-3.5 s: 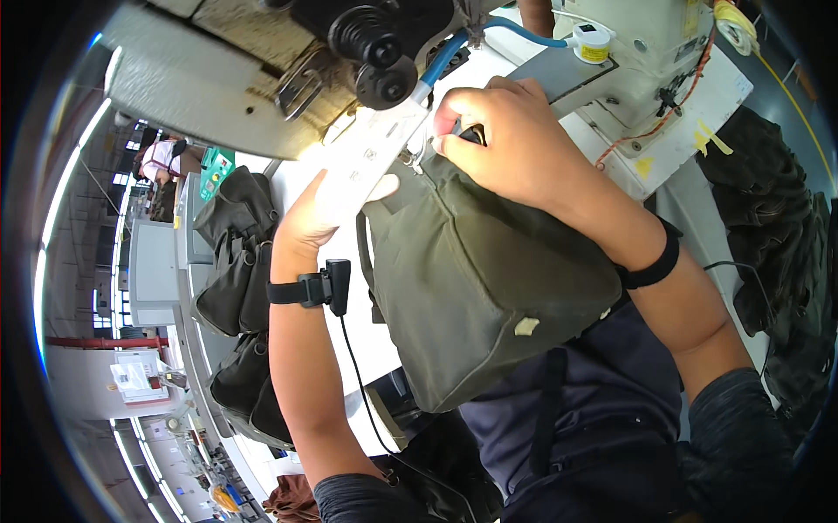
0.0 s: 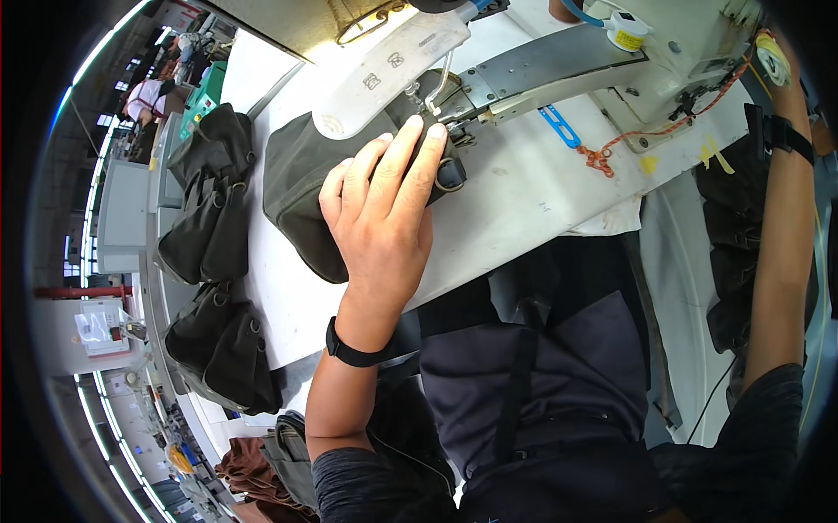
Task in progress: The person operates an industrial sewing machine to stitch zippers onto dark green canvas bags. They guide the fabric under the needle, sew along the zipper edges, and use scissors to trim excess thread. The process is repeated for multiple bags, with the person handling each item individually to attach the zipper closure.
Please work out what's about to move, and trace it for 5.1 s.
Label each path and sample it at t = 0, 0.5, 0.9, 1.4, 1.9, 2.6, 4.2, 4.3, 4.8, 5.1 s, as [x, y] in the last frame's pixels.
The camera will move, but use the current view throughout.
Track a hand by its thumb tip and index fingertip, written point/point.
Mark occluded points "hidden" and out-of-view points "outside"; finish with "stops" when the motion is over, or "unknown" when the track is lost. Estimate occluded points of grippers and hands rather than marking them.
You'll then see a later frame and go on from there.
dark green canvas bag: [334, 183] [338, 183] [344, 175] [352, 172] [349, 193] [347, 203] [345, 187] [338, 180] [333, 161] [353, 152]
hinged metal sewing guide: [440, 82] [440, 82] [440, 82] [440, 82] [449, 54] [469, 54] stops
left hand: [408, 183]/[434, 133] [402, 188]/[429, 135] [453, 183]/[432, 128] [452, 181]/[439, 146] [452, 178]/[440, 149] [449, 187]/[426, 154] [424, 146]/[419, 150] [417, 137]/[413, 141] [402, 109]/[400, 119] [403, 156]/[394, 130]

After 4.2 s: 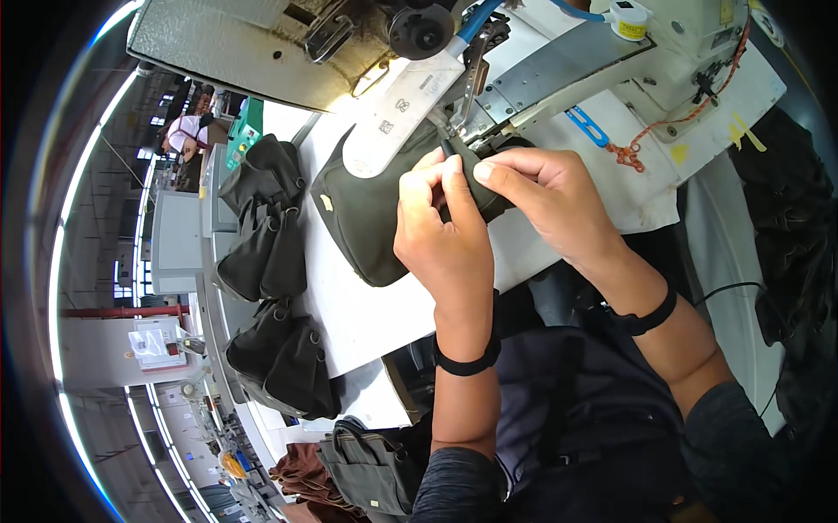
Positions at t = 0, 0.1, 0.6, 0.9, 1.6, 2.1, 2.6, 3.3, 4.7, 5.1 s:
dark green canvas bag: [386, 209] [379, 203] [373, 186] [390, 177] [382, 183] [371, 171] [373, 164] [369, 173] [471, 115] [454, 126]
hinged metal sewing guide: [477, 78] [477, 78] [477, 78] [477, 78] [477, 78] [477, 78] [480, 77] [459, 108] [461, 100] [454, 106]
left hand: [453, 164]/[450, 169] [446, 157]/[444, 161] [430, 131]/[430, 140] [436, 176]/[424, 153] [465, 207]/[459, 167] [458, 196]/[448, 149] [433, 193]/[457, 150] [441, 191]/[451, 149] [472, 167]/[435, 126] [448, 163]/[443, 144]
right hand: [486, 171]/[478, 180] [482, 164]/[474, 175] [475, 146]/[496, 172] [481, 182]/[470, 172] [486, 164]/[473, 168] [482, 137]/[492, 166] [508, 105]/[496, 101] [479, 118]/[485, 113] [494, 117]/[503, 113] [454, 100]/[468, 93]

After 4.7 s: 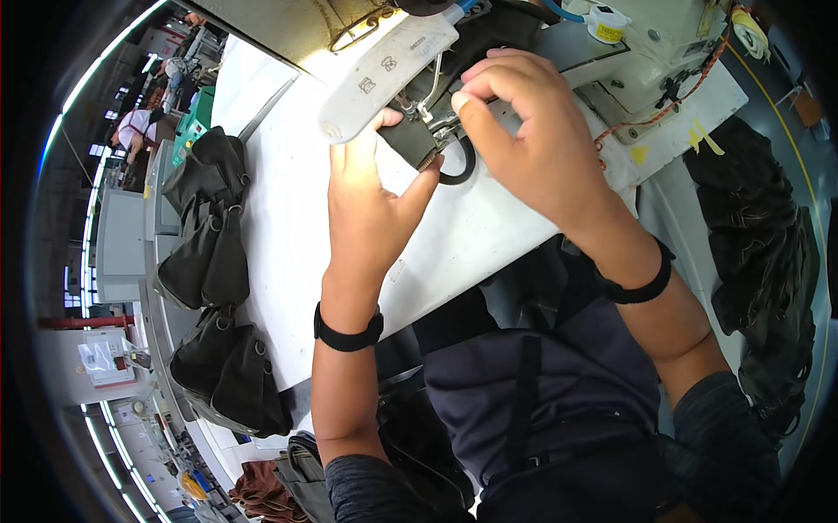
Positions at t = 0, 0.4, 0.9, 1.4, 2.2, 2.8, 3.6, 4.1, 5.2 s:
dark green canvas bag: [439, 105] [419, 116] [415, 119] [422, 125] [414, 130] [407, 121] [401, 130] [396, 130] [400, 123]
hinged metal sewing guide: [432, 86] [425, 91] [453, 63] stops
left hand: [433, 161]/[399, 114] [409, 154]/[405, 134] [415, 167]/[410, 142] [416, 174]/[418, 146] [415, 183]/[422, 155] [418, 167]/[407, 144] [396, 151]/[393, 142] [399, 153]/[395, 141] [398, 146]/[391, 137]
right hand: [466, 106]/[474, 103] [427, 85]/[440, 80] [463, 133]/[464, 148] [441, 147]/[425, 167] [443, 166]/[425, 176] [440, 156]/[424, 172] [431, 158]/[423, 176] [419, 152]/[419, 166] [424, 157]/[434, 174]

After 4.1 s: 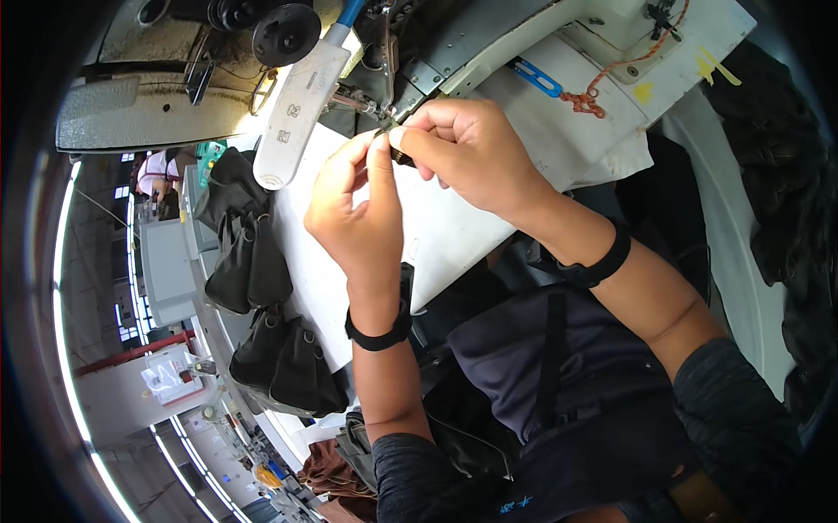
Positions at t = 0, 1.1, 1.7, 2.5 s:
left hand: [382, 144]/[376, 134] [379, 139]/[368, 133] [396, 160]/[390, 141] [402, 165]/[399, 137]
right hand: [399, 140]/[404, 152] [406, 143]/[421, 157] [410, 150]/[405, 158] [422, 151]/[405, 155]

